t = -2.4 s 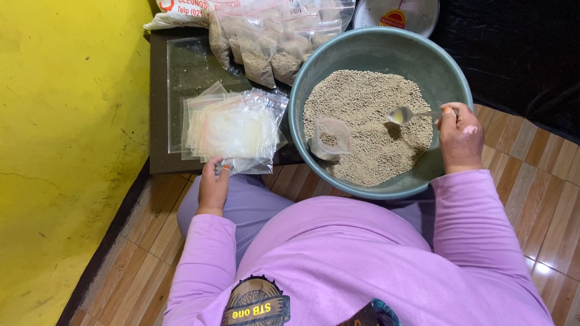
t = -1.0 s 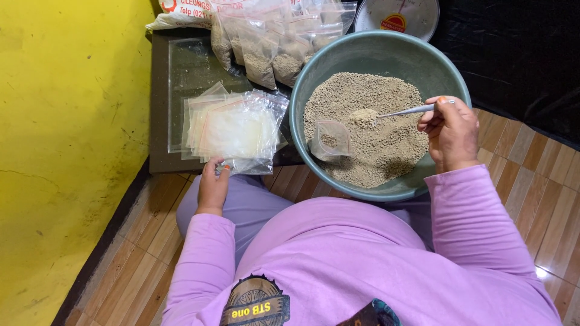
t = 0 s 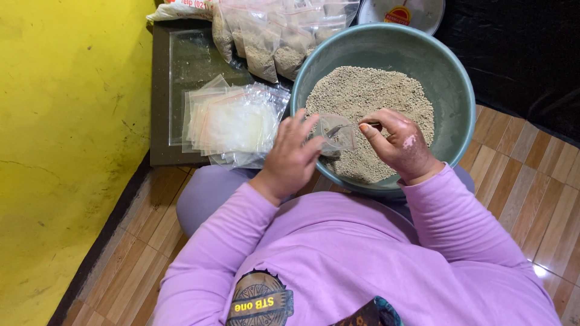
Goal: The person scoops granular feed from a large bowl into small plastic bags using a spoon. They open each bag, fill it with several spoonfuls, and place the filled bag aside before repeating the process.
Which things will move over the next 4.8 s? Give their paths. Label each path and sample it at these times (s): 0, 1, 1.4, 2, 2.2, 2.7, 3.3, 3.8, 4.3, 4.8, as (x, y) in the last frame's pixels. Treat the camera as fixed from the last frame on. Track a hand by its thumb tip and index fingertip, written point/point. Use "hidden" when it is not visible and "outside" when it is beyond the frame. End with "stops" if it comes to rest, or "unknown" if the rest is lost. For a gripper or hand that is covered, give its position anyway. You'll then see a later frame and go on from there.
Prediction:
metal spoon: (350, 126) (345, 140) (354, 124) (398, 118) (387, 131) (375, 143) (406, 119) (361, 107) (408, 85) (388, 140)
left hand: (319, 149)/(324, 145) (328, 147)/(326, 145) (321, 146)/(324, 140) (252, 154)/(249, 140) (243, 157)/(239, 144) stops
right hand: (360, 125)/(360, 120) (347, 127)/(349, 126) (377, 110)/(379, 114) (423, 103)/(417, 105) (407, 114)/(402, 118) (382, 127)/(381, 131) (441, 89)/(433, 99) (384, 79)/(381, 87) (444, 62)/(436, 71) (394, 117)/(392, 125)

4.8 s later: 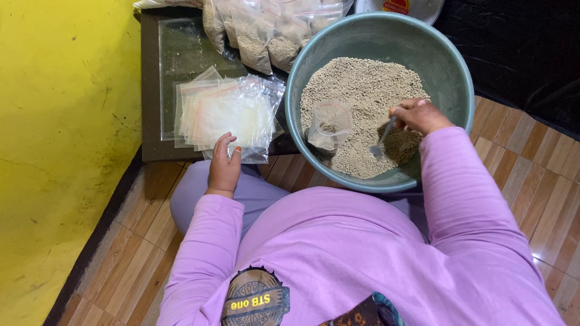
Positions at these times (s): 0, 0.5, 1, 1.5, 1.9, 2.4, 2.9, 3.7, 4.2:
metal spoon: (386, 133) (377, 135) (402, 107) (360, 95) (397, 77) (387, 140) (377, 125) (393, 85) (379, 91)
right hand: (392, 110)/(390, 118) (393, 107)/(391, 111) (436, 69)/(432, 80) (394, 69)/(388, 77) (451, 53)/(435, 61) (396, 113)/(398, 123) (396, 97)/(396, 103) (436, 65)/(430, 69) (425, 63)/(417, 67)

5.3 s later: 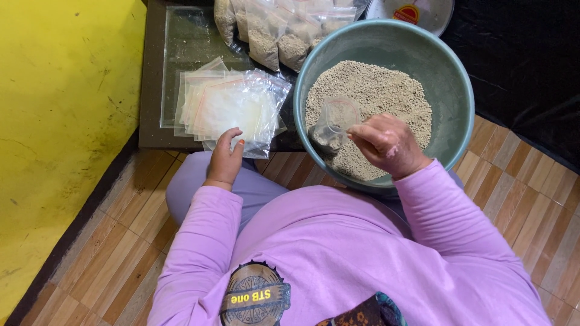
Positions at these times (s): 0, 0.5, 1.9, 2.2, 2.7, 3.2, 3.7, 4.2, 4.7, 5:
metal spoon: (343, 131) (342, 136) (355, 128) (404, 89) (378, 127) (376, 96) (398, 84) (393, 100) (367, 116) (401, 95)
left hand: (242, 143)/(242, 133) (332, 100)/(317, 94) (318, 109)/(317, 106) (286, 112)/(282, 98) (214, 146)/(211, 134) (217, 142)/(215, 132) (213, 140)/(214, 140) (212, 145)/(196, 128) stops
right hand: (353, 133)/(348, 130) (348, 142)/(346, 141) (376, 132)/(371, 130) (456, 83)/(444, 79) (403, 107)/(394, 116) (402, 85)/(394, 87) (440, 77)/(432, 77) (446, 85)/(437, 86) (379, 124)/(377, 121) (437, 93)/(427, 96)

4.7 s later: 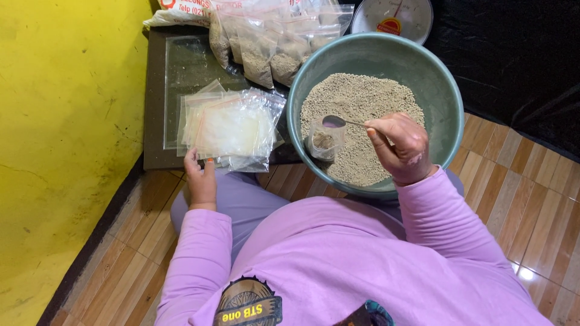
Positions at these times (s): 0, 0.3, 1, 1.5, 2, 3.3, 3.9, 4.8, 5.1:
metal spoon: (353, 123) (386, 100) (373, 118) (368, 95) (388, 94) (334, 143) (384, 113) (366, 102) (376, 87)
left hand: (211, 161)/(195, 148) (210, 163)/(196, 149) (210, 162)/(201, 150) (212, 160)/(204, 148) (222, 161)/(226, 163) (212, 162)/(202, 150) stops
right hand: (366, 129)/(364, 126) (419, 96)/(410, 100) (394, 101)/(391, 104) (399, 85)/(395, 85) (434, 76)/(426, 78) (341, 140)/(339, 142) (418, 93)/(412, 92) (395, 89)/(388, 92) (416, 76)/(408, 77)

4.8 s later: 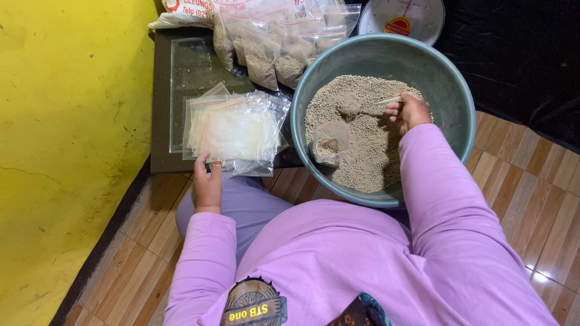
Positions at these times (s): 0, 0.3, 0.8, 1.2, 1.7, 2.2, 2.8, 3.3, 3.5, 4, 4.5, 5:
metal spoon: (374, 104) (384, 90) (372, 116) (388, 133) (380, 172) stops
small open plastic bag of feed: (330, 143) (330, 143) (330, 143) (330, 143) (330, 143) (330, 146) outside outside stops
left hand: (218, 165)/(210, 153) (219, 165)/(211, 152) (221, 169)/(212, 156) (217, 168)/(212, 156) (218, 168)/(210, 156) (218, 164)/(209, 154) (216, 166)/(212, 156) (217, 163)/(214, 155) (227, 161)/(223, 150) (323, 140)/(315, 152) (327, 127)/(320, 107) (327, 128)/(318, 108)
right hand: (404, 91)/(397, 94) (427, 78)/(418, 80) (417, 92)/(408, 92) (419, 139)/(412, 140) (385, 179)/(386, 173) (348, 151)/(345, 146) outside outside (488, 1)/outside (443, 143)/(452, 131) (447, 141)/(475, 114) (441, 143)/(475, 118)

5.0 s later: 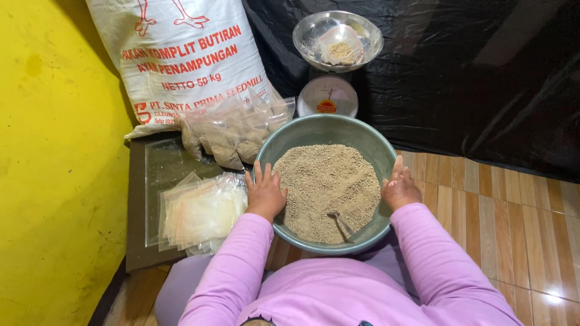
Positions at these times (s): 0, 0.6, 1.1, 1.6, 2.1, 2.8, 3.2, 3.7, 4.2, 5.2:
metal spoon: (342, 222) (342, 222) (342, 222) (342, 222) (342, 222) (344, 208) (324, 153) (329, 160) (329, 150) (327, 149)
right hand: (384, 183)/(402, 158) (379, 181)/(399, 162) (381, 181)/(400, 157) (379, 180)/(400, 156) (381, 178)/(397, 155) (353, 208)/(358, 215) (338, 155)/(334, 158) (333, 160)/(329, 161) (337, 142)/(333, 141) (334, 150)/(330, 146)

